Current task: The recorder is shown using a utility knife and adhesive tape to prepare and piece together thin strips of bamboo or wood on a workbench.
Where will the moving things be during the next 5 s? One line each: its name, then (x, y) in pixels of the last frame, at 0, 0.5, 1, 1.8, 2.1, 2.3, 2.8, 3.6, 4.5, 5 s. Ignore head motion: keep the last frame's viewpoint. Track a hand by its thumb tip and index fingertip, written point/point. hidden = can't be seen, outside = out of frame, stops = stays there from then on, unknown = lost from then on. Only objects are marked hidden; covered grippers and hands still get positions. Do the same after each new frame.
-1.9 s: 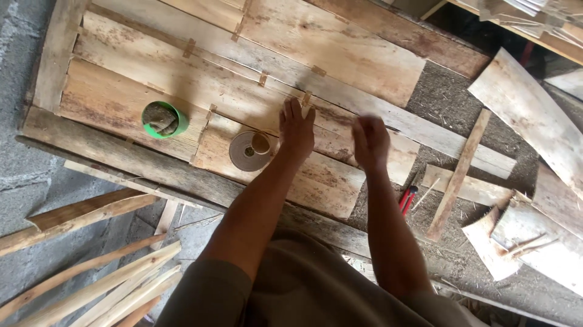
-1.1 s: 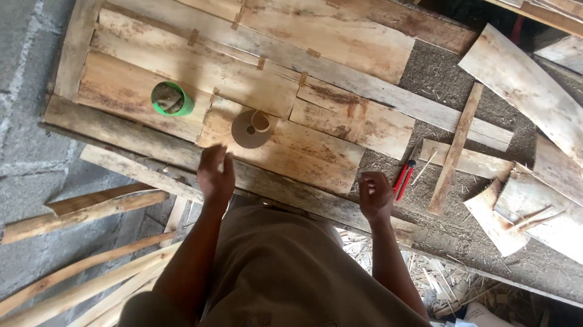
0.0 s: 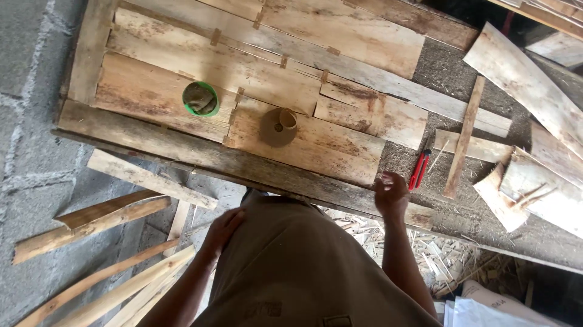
red utility knife: (420, 169) (420, 169) (428, 164) (428, 171) (427, 171) (421, 171) (376, 158) (325, 150) (317, 144) (385, 161)
left hand: (241, 216)/(242, 210) (245, 193)/(245, 199) (284, 123)/(286, 119) (306, 115)/(307, 108) (300, 95)/(303, 93) (292, 102)/(288, 89) (287, 114)/(281, 105) (292, 131)/(295, 120) (297, 133)/(302, 120) (285, 133)/(289, 111)
right hand: (378, 180)/(385, 174) (321, 157)/(326, 142) (403, 172)/(413, 165) (423, 181)/(423, 180) (426, 188)/(437, 179) (422, 185)/(433, 177) (379, 168)/(376, 158) (326, 156)/(328, 147) (319, 153)/(323, 146) (383, 166)/(389, 164)

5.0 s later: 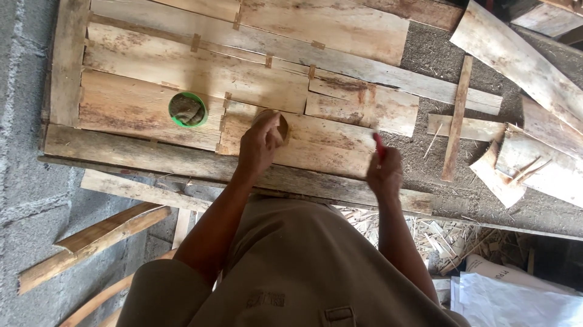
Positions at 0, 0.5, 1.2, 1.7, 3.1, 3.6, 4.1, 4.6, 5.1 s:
red utility knife: (379, 149) (405, 161) (397, 160) stops
short piece of brown tape: hidden hidden (251, 136) (185, 128) (182, 102) (171, 101) (170, 100) (163, 102) (206, 115)
left hand: (277, 135)/(278, 113) (261, 138)/(258, 114) (236, 126)/(234, 106) (171, 120)/(157, 100) (170, 96)/(166, 104) (163, 102)/(151, 92) (164, 102)/(142, 92) (163, 100)/(141, 96) (201, 118)/(185, 109)
right hand: (378, 155)/(383, 152) (395, 168)/(412, 166) (260, 137)/(256, 129) (195, 126)/(195, 126) (188, 101)/(194, 89) (182, 97)/(183, 83) (191, 99)/(181, 80) (197, 124)/(163, 93) (214, 115)/(218, 114)

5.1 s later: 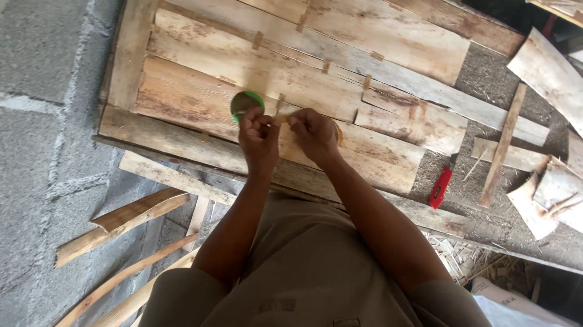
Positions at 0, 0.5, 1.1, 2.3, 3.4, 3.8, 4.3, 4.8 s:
short piece of brown tape: (281, 118) (371, 135) (382, 142) (374, 132) (369, 129) stops
left hand: (276, 121)/(262, 109) (365, 148)/(361, 139) (371, 164)/(370, 133) (370, 161)/(375, 136) (367, 159)/(372, 134) (369, 160)/(371, 132) (371, 162)/(376, 127) (370, 157)/(373, 129)
right hand: (291, 120)/(292, 119) (382, 136)/(380, 138) (393, 140)/(392, 143) (384, 131)/(384, 132) (381, 122)/(377, 123) (376, 122)/(375, 121) (380, 123)/(373, 123) (378, 121)/(383, 120)

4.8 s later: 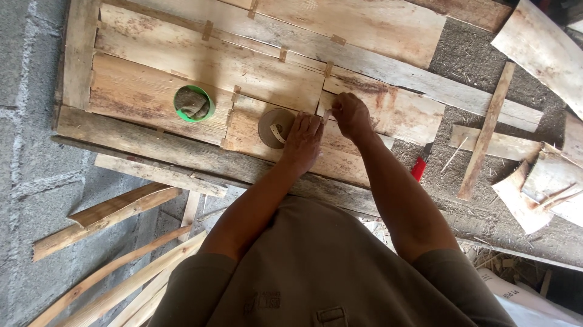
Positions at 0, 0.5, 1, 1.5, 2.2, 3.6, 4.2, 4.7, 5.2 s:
red utility knife: (418, 169) (418, 169) (418, 169) (418, 169) (418, 169) (414, 177) (346, 175) (280, 173) (279, 171)
roll of brown paper tape: (277, 128) (277, 128) (277, 128) (277, 128) (277, 128) (269, 129) stops
left hand: (321, 147)/(321, 117) (321, 149)/(320, 116) (318, 144)/(319, 119) (318, 148)/(317, 121) (319, 153)/(315, 137) (265, 135)/(270, 129) (270, 148)/(271, 145) (267, 154)/(263, 134) (268, 159)/(272, 146)
right hand: (331, 109)/(336, 108) (327, 112)/(337, 107) (325, 107)/(337, 107) (324, 115)/(333, 105) (363, 147)/(368, 142) (413, 178)/(423, 177) (350, 179)/(352, 166) (299, 176)/(296, 161) (299, 174)/(291, 161)

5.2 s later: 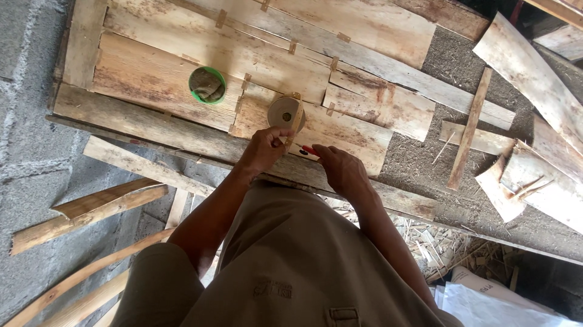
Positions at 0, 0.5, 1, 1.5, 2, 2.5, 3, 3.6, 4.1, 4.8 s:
red utility knife: (312, 152) (306, 156) (400, 164) (419, 159) (406, 176) stops
short piece of brown tape: hidden hidden hidden hidden (267, 144) (243, 143) (231, 123) (207, 84) (210, 79) (203, 79)
left hand: (289, 146)/(292, 134) (288, 148)/(295, 130) (279, 151)/(275, 137) (281, 154)/(277, 143) (274, 156)/(269, 134) (257, 143)/(241, 116) (231, 127)/(206, 87) (185, 97)/(163, 78) (203, 73)/(194, 72) (192, 75)/(178, 64)
right hand: (323, 159)/(315, 146) (323, 163)/(312, 151) (394, 167)/(404, 164) (399, 155)/(422, 147) (283, 139)/(271, 124) (272, 135)/(265, 127) (241, 121)/(238, 119) (216, 83)/(216, 80) (209, 76)/(217, 63) (216, 78)/(219, 61)

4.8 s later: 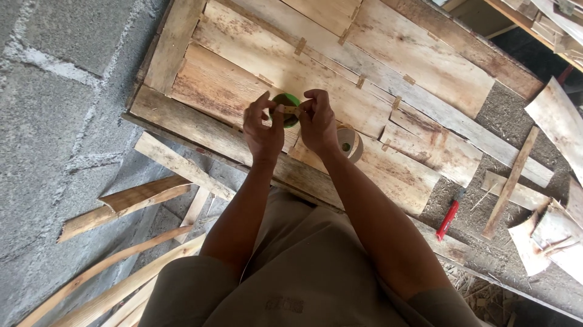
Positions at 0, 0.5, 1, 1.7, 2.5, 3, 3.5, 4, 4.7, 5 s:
short piece of brown tape: (289, 110) (291, 109) (287, 108) (294, 113) (394, 130) (386, 138) (384, 138) (385, 137) (381, 137) (380, 137)
left hand: (279, 105)/(267, 93) (281, 109)/(263, 89) (280, 108)/(263, 93) (287, 116)/(272, 101) (384, 181)/(383, 172) (384, 173)/(389, 151) (388, 181)/(387, 147) (382, 171)/(385, 146) stops
right hand: (301, 111)/(309, 96) (302, 106)/(307, 95) (293, 107)/(306, 95) (304, 108)/(305, 103) (390, 133)/(393, 134) (390, 133)/(389, 133) (385, 130)/(386, 131) (386, 129)/(387, 129) (382, 130)/(385, 122) (384, 127)/(384, 120)

